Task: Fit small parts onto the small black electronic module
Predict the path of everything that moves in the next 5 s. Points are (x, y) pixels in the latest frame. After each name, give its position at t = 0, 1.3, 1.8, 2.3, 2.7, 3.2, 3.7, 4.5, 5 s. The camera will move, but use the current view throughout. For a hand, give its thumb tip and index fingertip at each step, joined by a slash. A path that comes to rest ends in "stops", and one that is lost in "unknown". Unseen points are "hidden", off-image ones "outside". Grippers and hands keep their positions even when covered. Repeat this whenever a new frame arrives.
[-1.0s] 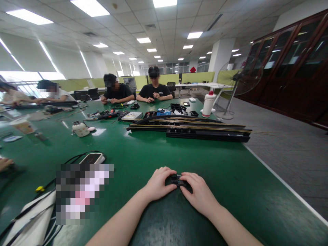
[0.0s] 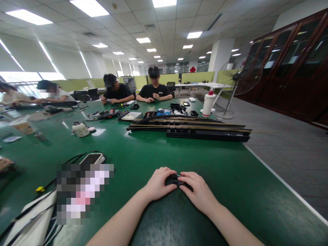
small circuit board part: (178, 176) (181, 177) (179, 180) (178, 179) (178, 177) (179, 177) (184, 173) (192, 167) (196, 165)
left hand: (176, 187)/(177, 175) (175, 180)/(176, 171) (178, 187)/(176, 171) stops
right hand: (182, 185)/(177, 180) (187, 176)/(181, 173) (181, 184)/(179, 177) (180, 187)/(177, 179) (182, 187)/(178, 181) (182, 186)/(179, 180) (185, 177)/(184, 172) (192, 169)/(192, 167) (198, 166)/(197, 165)

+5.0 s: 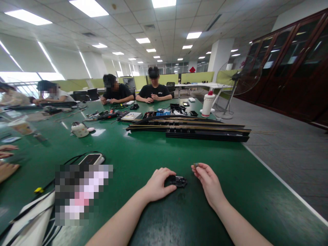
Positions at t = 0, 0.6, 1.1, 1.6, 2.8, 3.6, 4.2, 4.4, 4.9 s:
small circuit board part: (196, 165) (198, 164) (199, 164) (197, 163) (178, 177) stops
left hand: (175, 189)/(177, 176) (175, 189)/(177, 177) (175, 189)/(177, 176) (175, 188)/(177, 176) (176, 188)/(177, 176) (175, 187)/(177, 173) (175, 186)/(177, 173) (175, 184)/(176, 173) (173, 178)/(175, 171)
right hand: (197, 166)/(196, 165) (199, 165)/(199, 163) (199, 165)/(199, 163) (198, 165)/(197, 163) (181, 187)/(176, 181) (182, 184)/(179, 174) (185, 179)/(180, 173) stops

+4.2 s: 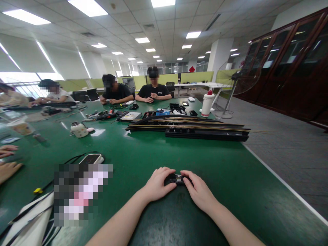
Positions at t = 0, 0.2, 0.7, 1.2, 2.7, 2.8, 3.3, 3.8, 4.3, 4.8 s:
left hand: (175, 185)/(176, 173) (174, 184)/(176, 173) (172, 178)/(175, 170) (172, 178)/(175, 171) (174, 187)/(176, 175) stops
right hand: (184, 178)/(179, 173) (185, 178)/(180, 174) (186, 177)/(179, 174) (184, 178)/(179, 174) (185, 177)/(179, 176) (185, 178)/(179, 176) (185, 177)/(179, 176) (180, 187)/(177, 180) (181, 187)/(178, 183) (185, 177)/(183, 174)

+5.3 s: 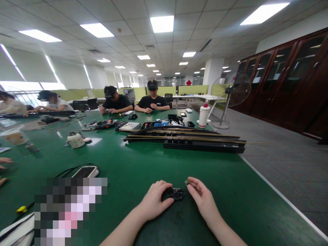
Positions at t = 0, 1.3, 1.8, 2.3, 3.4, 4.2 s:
small circuit board part: (187, 182) (196, 178) (196, 179) (196, 178) (193, 180) (175, 189)
right hand: (187, 185)/(187, 179) (198, 179)/(196, 177) (198, 178)/(197, 176) (197, 179)/(196, 176) (193, 180)/(193, 178) (179, 200)/(174, 195)

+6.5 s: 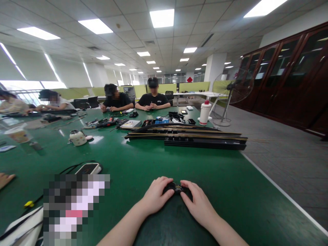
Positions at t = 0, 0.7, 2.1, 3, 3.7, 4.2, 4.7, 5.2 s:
left hand: (172, 191)/(174, 181) (173, 193)/(174, 181) (172, 194)/(175, 182) (172, 192)/(175, 182) (172, 196)/(175, 182) stops
right hand: (184, 192)/(180, 183) (184, 191)/(180, 183) (184, 190)/(180, 183) (184, 190)/(180, 183) (185, 193)/(179, 184) (182, 197)/(178, 191) (182, 197)/(178, 193) (185, 188)/(183, 184)

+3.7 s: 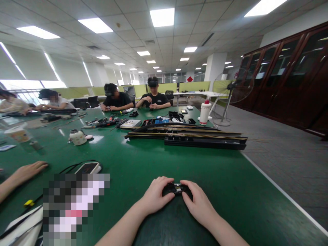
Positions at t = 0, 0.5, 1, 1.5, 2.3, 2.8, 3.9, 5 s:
small circuit board part: (178, 187) (177, 186) (177, 186) (182, 184) (193, 175) (196, 174) (193, 174) (178, 186)
right hand: (185, 192)/(179, 183) (182, 196)/(177, 190) (182, 196)/(178, 192) (184, 187)/(183, 183) (194, 177)/(194, 173) (197, 176)/(197, 172) (192, 177)/(192, 175) (183, 196)/(178, 182)

